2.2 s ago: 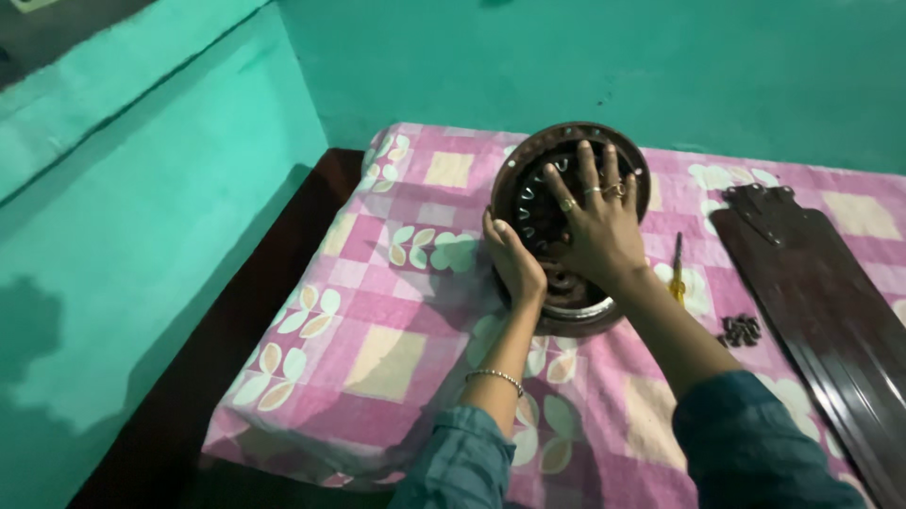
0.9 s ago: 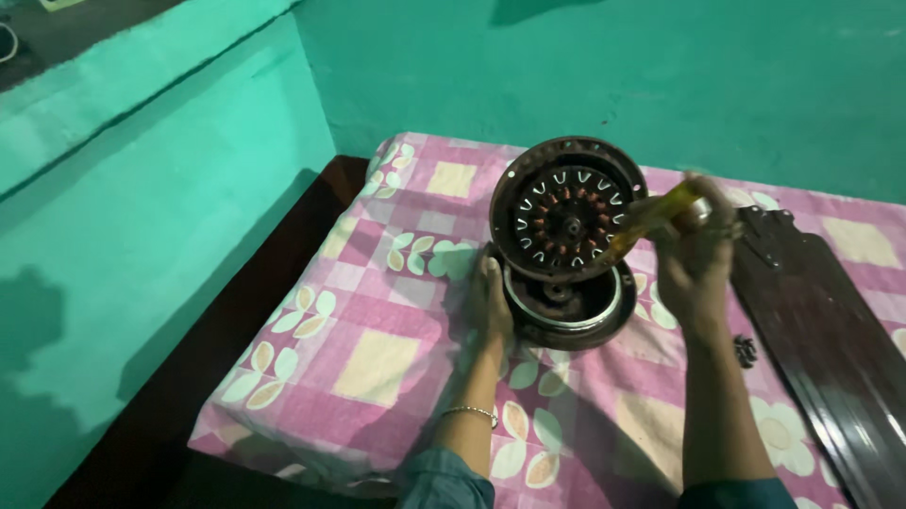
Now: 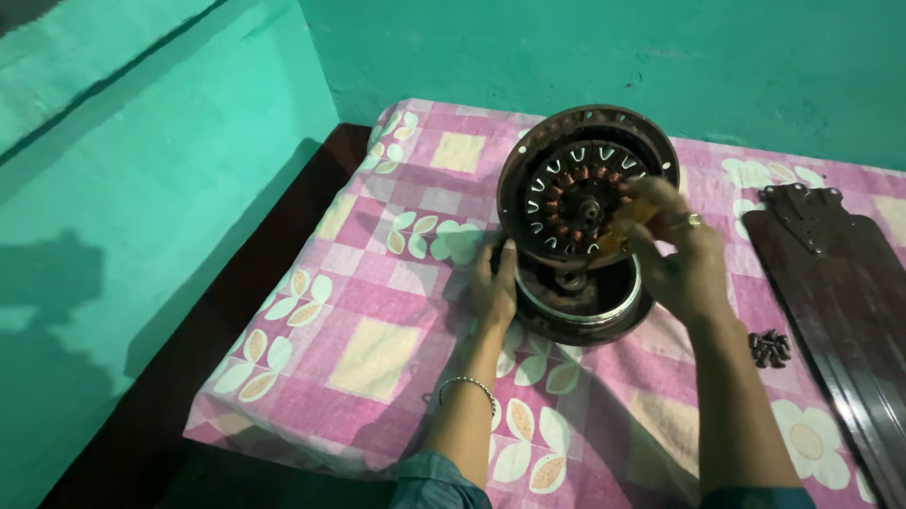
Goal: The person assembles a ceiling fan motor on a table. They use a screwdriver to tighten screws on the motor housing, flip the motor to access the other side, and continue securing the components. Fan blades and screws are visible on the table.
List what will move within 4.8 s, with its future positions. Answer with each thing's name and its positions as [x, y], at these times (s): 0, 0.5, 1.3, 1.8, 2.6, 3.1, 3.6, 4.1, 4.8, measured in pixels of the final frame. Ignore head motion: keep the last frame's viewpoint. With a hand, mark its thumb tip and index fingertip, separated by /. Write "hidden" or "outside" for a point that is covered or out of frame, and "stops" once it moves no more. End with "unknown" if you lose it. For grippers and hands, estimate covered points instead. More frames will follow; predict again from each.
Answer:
yellow-handled screwdriver: [614, 233] [613, 231] [626, 231] [612, 233] [601, 237] [616, 223] [614, 237] [772, 213] [721, 269]
left hand: [509, 243]/[510, 234] [510, 243]/[511, 231] [507, 244]/[509, 236] [509, 243]/[509, 233] [594, 254]/[591, 205] [609, 237]/[601, 180] [622, 261]/[616, 229] [595, 198]/[573, 158] [532, 161]/[531, 143]
right hand: [629, 225]/[642, 181] [627, 223]/[643, 181] [636, 219]/[652, 183] [616, 235]/[624, 197] [611, 225]/[621, 179] [620, 218]/[628, 171] [616, 222]/[628, 185] [899, 203]/outside [715, 297]/[700, 270]

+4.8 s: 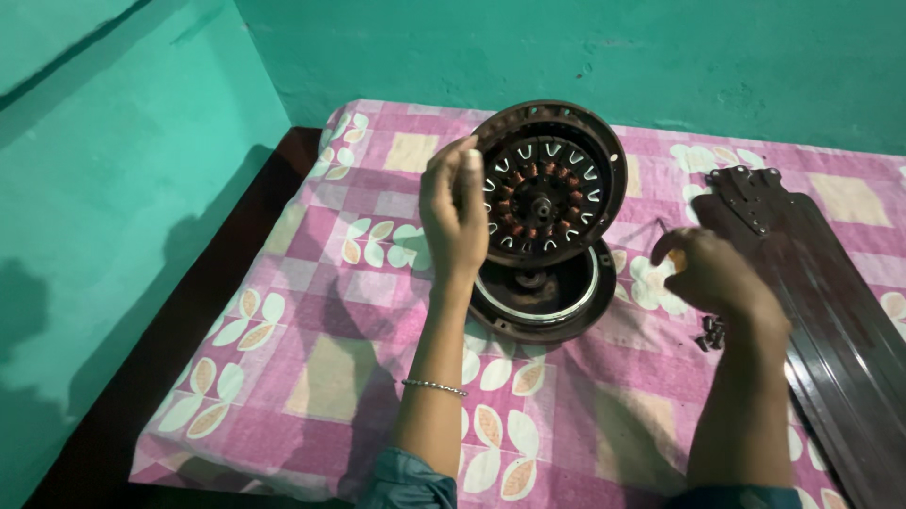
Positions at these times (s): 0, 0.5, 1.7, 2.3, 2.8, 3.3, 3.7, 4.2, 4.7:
brown fan motor with downrod: [542, 185] [539, 184] [537, 231] [542, 240] [557, 247] [597, 259] [603, 266] [601, 271] [582, 269]
round motor cover with silver ring: [538, 290] [538, 290] [538, 290] [538, 290] [538, 290] [538, 290] [538, 290] [538, 290] [490, 270]
left hand: [473, 159]/[474, 139] [447, 163]/[426, 158] [429, 190]/[442, 166] [457, 194]/[436, 150] [480, 214]/[461, 164] [525, 220]/[514, 178] [542, 221]/[495, 193] [466, 188]/[450, 167] [463, 254]/[475, 248]
right hand: [672, 282]/[657, 256] [637, 195]/[610, 188] [654, 221]/[619, 229] [615, 203]/[616, 160] [640, 203]/[591, 186] [699, 227]/[667, 222] [661, 214]/[646, 176] [726, 174]/[690, 215] [616, 164]/[611, 204]

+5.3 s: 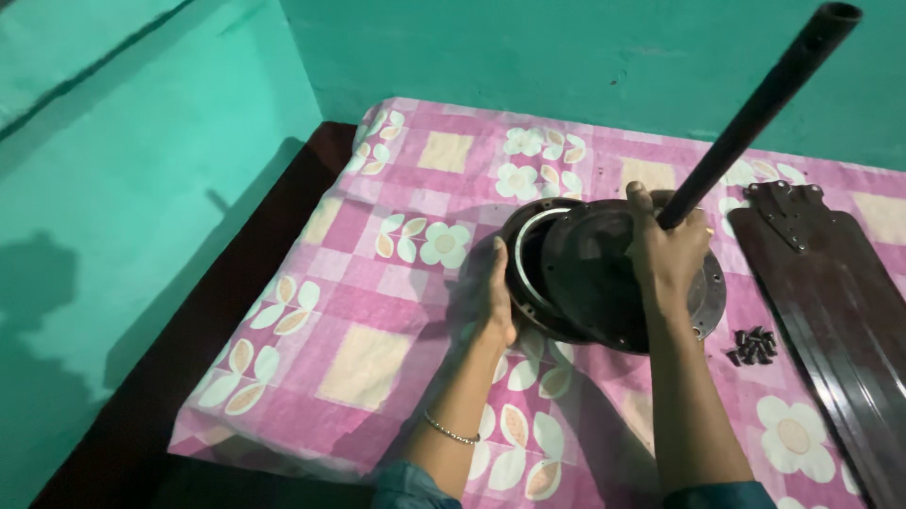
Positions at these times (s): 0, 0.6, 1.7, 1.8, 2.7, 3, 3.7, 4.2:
brown fan motor with downrod: [630, 276] [634, 273] [587, 270] [583, 270] [570, 278] stops
round motor cover with silver ring: [541, 270] [531, 268] [520, 315] [508, 313] [504, 335] [505, 334] [497, 336] [496, 339]
left hand: [495, 244]/[513, 250] [499, 237]/[506, 242] [460, 243]/[487, 229] [455, 235]/[511, 219] [462, 243]/[499, 221] stops
right hand: [640, 187]/[642, 217] [704, 187]/[683, 221] [624, 181]/[621, 221] [612, 188]/[607, 222] [596, 195]/[596, 227] [600, 199]/[601, 231] stops

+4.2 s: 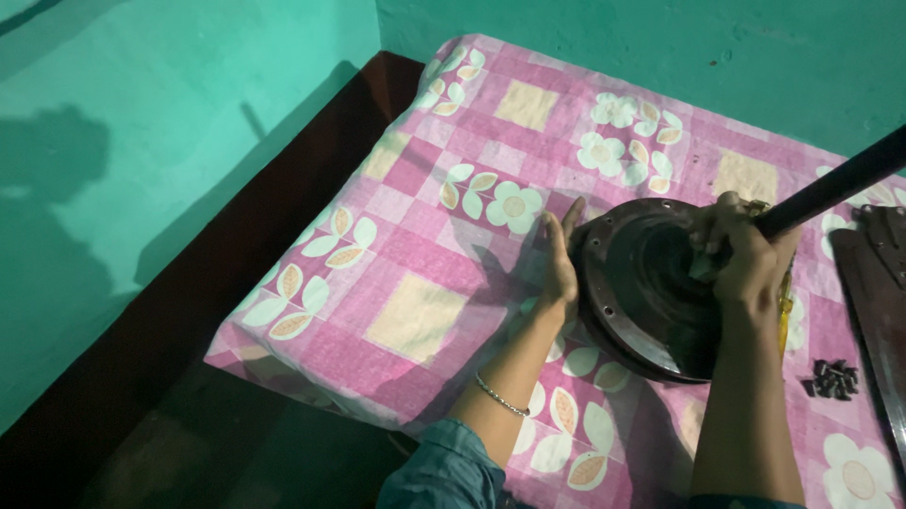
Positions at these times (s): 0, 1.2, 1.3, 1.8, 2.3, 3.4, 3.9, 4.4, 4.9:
left hand: [543, 218]/[582, 199] [560, 226]/[583, 216] [557, 235]/[591, 229] [561, 250]/[586, 245] [554, 248]/[579, 241] [564, 251]/[573, 241] [557, 249]/[569, 237] [597, 257]/[581, 237] [601, 264]/[584, 239]
right hand: [731, 209]/[719, 236] [727, 228]/[718, 219] [724, 229]/[719, 222] [720, 215]/[709, 231] [823, 163]/[799, 218] [818, 171]/[800, 221] [761, 166]/[759, 218] [754, 169]/[756, 217] [728, 215]/[730, 213]

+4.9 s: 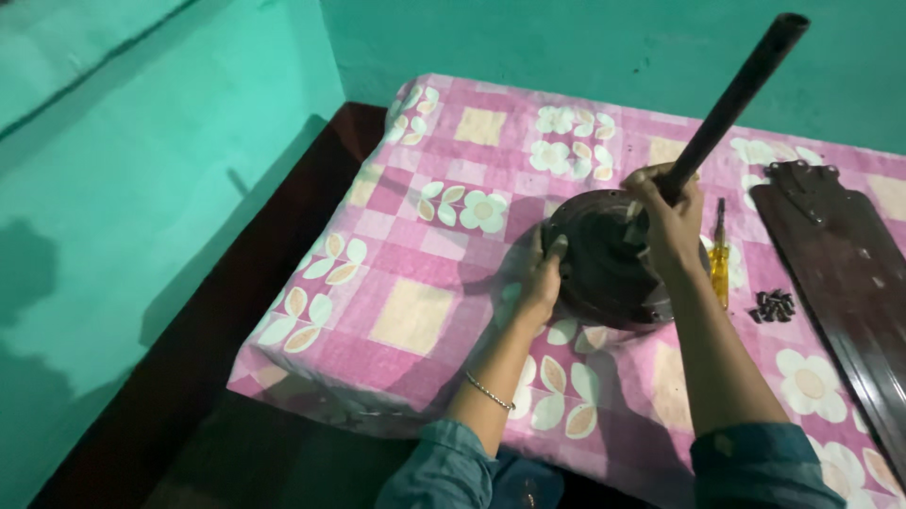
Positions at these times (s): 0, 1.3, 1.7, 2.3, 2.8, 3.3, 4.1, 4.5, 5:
brown fan motor with downrod: [623, 256] [629, 255] [627, 256] [642, 259] [652, 255] [628, 255] [646, 260] [636, 256] [633, 254]
left hand: [563, 243]/[547, 227] [567, 230]/[549, 207] [564, 227]/[546, 210] [561, 228]/[528, 205] [697, 228]/[683, 183] [668, 239]/[645, 199] [660, 225]/[619, 193] [633, 218]/[625, 205] [597, 209]/[588, 191]
right hand: [647, 179]/[649, 177] [697, 240]/[690, 267] [694, 240]/[686, 266] [765, 283]/[758, 272] [736, 283]/[734, 269] [723, 266]/[716, 244] [709, 278]/[713, 247] [695, 279]/[703, 248] [728, 266]/[726, 247]

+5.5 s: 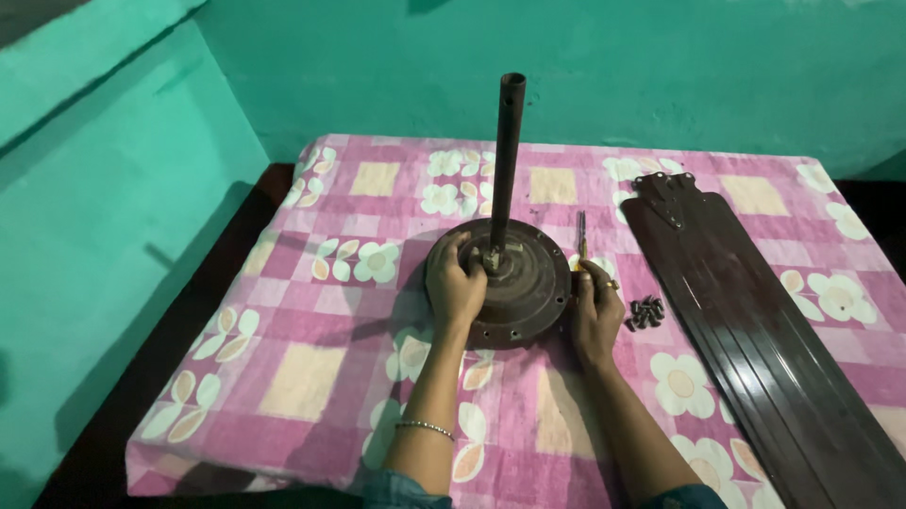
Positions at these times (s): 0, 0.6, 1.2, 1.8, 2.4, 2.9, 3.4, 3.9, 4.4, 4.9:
long dark brown fan blade: [750, 339] [750, 339] [750, 339] [750, 339] [768, 349] [765, 346] [751, 312] [748, 293] [771, 303] [759, 304]
left hand: [474, 253]/[465, 238] [476, 253]/[469, 239] [569, 254]/[569, 229] [643, 273]/[629, 247] [655, 285]/[640, 253] [644, 277]/[626, 255] [626, 241]/[595, 225] [628, 244]/[587, 229] [620, 250]/[591, 226] [621, 249]/[594, 218]
right hand: [585, 278]/[582, 265] [580, 288]/[578, 271] [584, 280]/[585, 268] [729, 269]/[742, 260] [698, 292]/[774, 283] [658, 301]/[725, 256] [657, 302]/[670, 241] [684, 278]/[664, 244] [688, 294]/[682, 283] [657, 324]/[659, 320]

